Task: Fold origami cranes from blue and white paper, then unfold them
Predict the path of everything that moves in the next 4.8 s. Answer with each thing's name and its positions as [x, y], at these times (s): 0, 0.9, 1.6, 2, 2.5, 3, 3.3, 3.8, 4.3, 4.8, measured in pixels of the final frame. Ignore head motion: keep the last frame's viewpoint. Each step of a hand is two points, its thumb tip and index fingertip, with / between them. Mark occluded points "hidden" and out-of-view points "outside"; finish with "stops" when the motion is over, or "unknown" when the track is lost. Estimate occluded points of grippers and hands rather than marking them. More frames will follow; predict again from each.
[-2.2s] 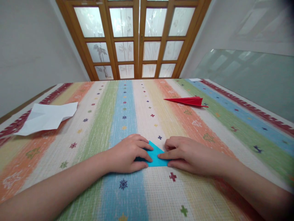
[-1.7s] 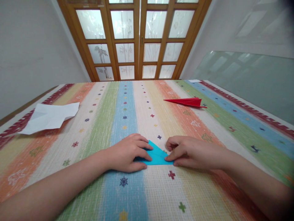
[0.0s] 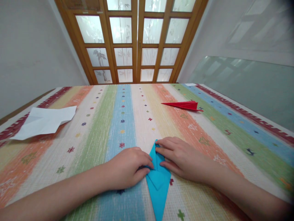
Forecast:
blue origami paper: [158, 174] [157, 177] [163, 162] [159, 160] [158, 153] stops
left hand: [150, 171]/[156, 172] [146, 164]/[151, 164] [143, 161]/[151, 161] [140, 163]/[149, 163] [144, 165]/[153, 167] [142, 166]/[150, 169] [142, 166]/[155, 171] [147, 175]/[154, 173] [147, 177]/[154, 172] [145, 174]/[155, 171]
right hand: [162, 162]/[156, 153] [160, 169]/[151, 164] [170, 154]/[162, 160] [163, 171]/[165, 166] [162, 157]/[163, 157] stops

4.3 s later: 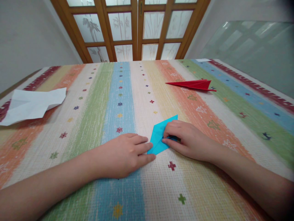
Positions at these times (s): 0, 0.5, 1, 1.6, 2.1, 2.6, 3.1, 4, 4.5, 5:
left hand: [146, 163]/[155, 157] [144, 160]/[155, 157] [145, 163]/[150, 162] [148, 163]/[158, 160] [150, 172]/[153, 165] [153, 187]/[155, 160] [155, 185]/[156, 161] [156, 179]/[160, 159] [156, 173]/[153, 167] unknown
right hand: [163, 141]/[166, 142] [164, 141]/[166, 142] [164, 141]/[166, 142] [163, 141]/[166, 142] [164, 141]/[166, 141] [168, 138]/[168, 135] [169, 140]/[164, 141] [168, 148]/[162, 143] [174, 143]/[163, 137] [176, 141]/[163, 136]

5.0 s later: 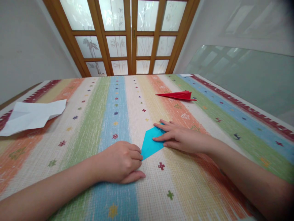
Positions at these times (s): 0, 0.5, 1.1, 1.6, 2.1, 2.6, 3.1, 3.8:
blue origami paper: [153, 142] [148, 138] [147, 140] [144, 142] [135, 132] [128, 124] [131, 119] [132, 117]
right hand: [164, 144]/[154, 141] [159, 140]/[151, 126] [151, 144]/[148, 128] [149, 142]/[151, 137] [139, 130]/[145, 129] [130, 123]/[133, 118] [134, 118]/[135, 115] [136, 118]/[134, 118]

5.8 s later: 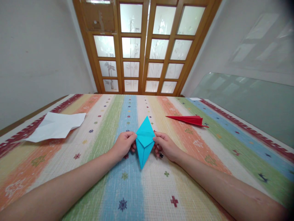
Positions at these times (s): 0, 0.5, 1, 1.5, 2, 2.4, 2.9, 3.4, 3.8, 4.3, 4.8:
left hand: [139, 134]/[136, 143] [139, 134]/[135, 140] [139, 135]/[135, 140] [145, 141]/[143, 142] [140, 139]/[141, 132] [138, 133]/[136, 136] [136, 134]/[137, 134] [141, 137]/[135, 138] [141, 139]/[139, 137] [142, 146]/[145, 131] [138, 141]/[140, 127]
right hand: [151, 138]/[154, 143] [153, 140]/[154, 143] [150, 138]/[151, 144] [147, 142]/[145, 144] [149, 135]/[147, 141] [151, 132]/[145, 131] [148, 140]/[146, 133] [149, 140]/[144, 135] [150, 136]/[146, 132] [146, 142]/[149, 135] [150, 143]/[148, 135]

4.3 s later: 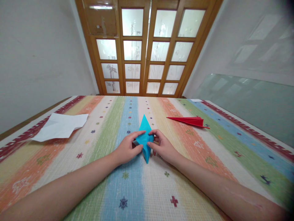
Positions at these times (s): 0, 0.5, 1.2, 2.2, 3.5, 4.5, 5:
left hand: [143, 146]/[146, 132] [139, 141]/[141, 128] [143, 140]/[141, 127] [138, 142]/[141, 130] [138, 135]/[142, 132] stops
right hand: [147, 143]/[149, 135] [151, 144]/[149, 135] [151, 138]/[154, 136] [151, 144]/[153, 138] [151, 138]/[148, 137] [151, 142]/[147, 133] [158, 132]/[147, 138]

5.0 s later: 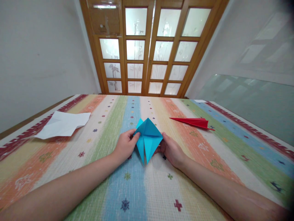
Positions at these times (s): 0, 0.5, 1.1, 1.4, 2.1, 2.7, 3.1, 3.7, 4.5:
blue origami paper: [148, 138] [146, 143] [145, 145] [145, 143] [144, 145] [141, 148] [142, 150] [142, 147] [142, 151]
left hand: [140, 133]/[144, 131] [144, 139]/[144, 134] [147, 140]/[146, 139] [146, 137]/[145, 137] [145, 137]/[145, 138] [146, 131]/[145, 133] [143, 127]/[146, 128] [146, 138]/[135, 117] [145, 131]/[147, 134]
right hand: [161, 132]/[150, 138] [157, 138]/[148, 136] [155, 143]/[146, 136] [157, 143]/[149, 145] [156, 141]/[146, 144] [154, 145]/[144, 148] [150, 147]/[144, 145] [149, 145]/[145, 145] [148, 145]/[146, 145]

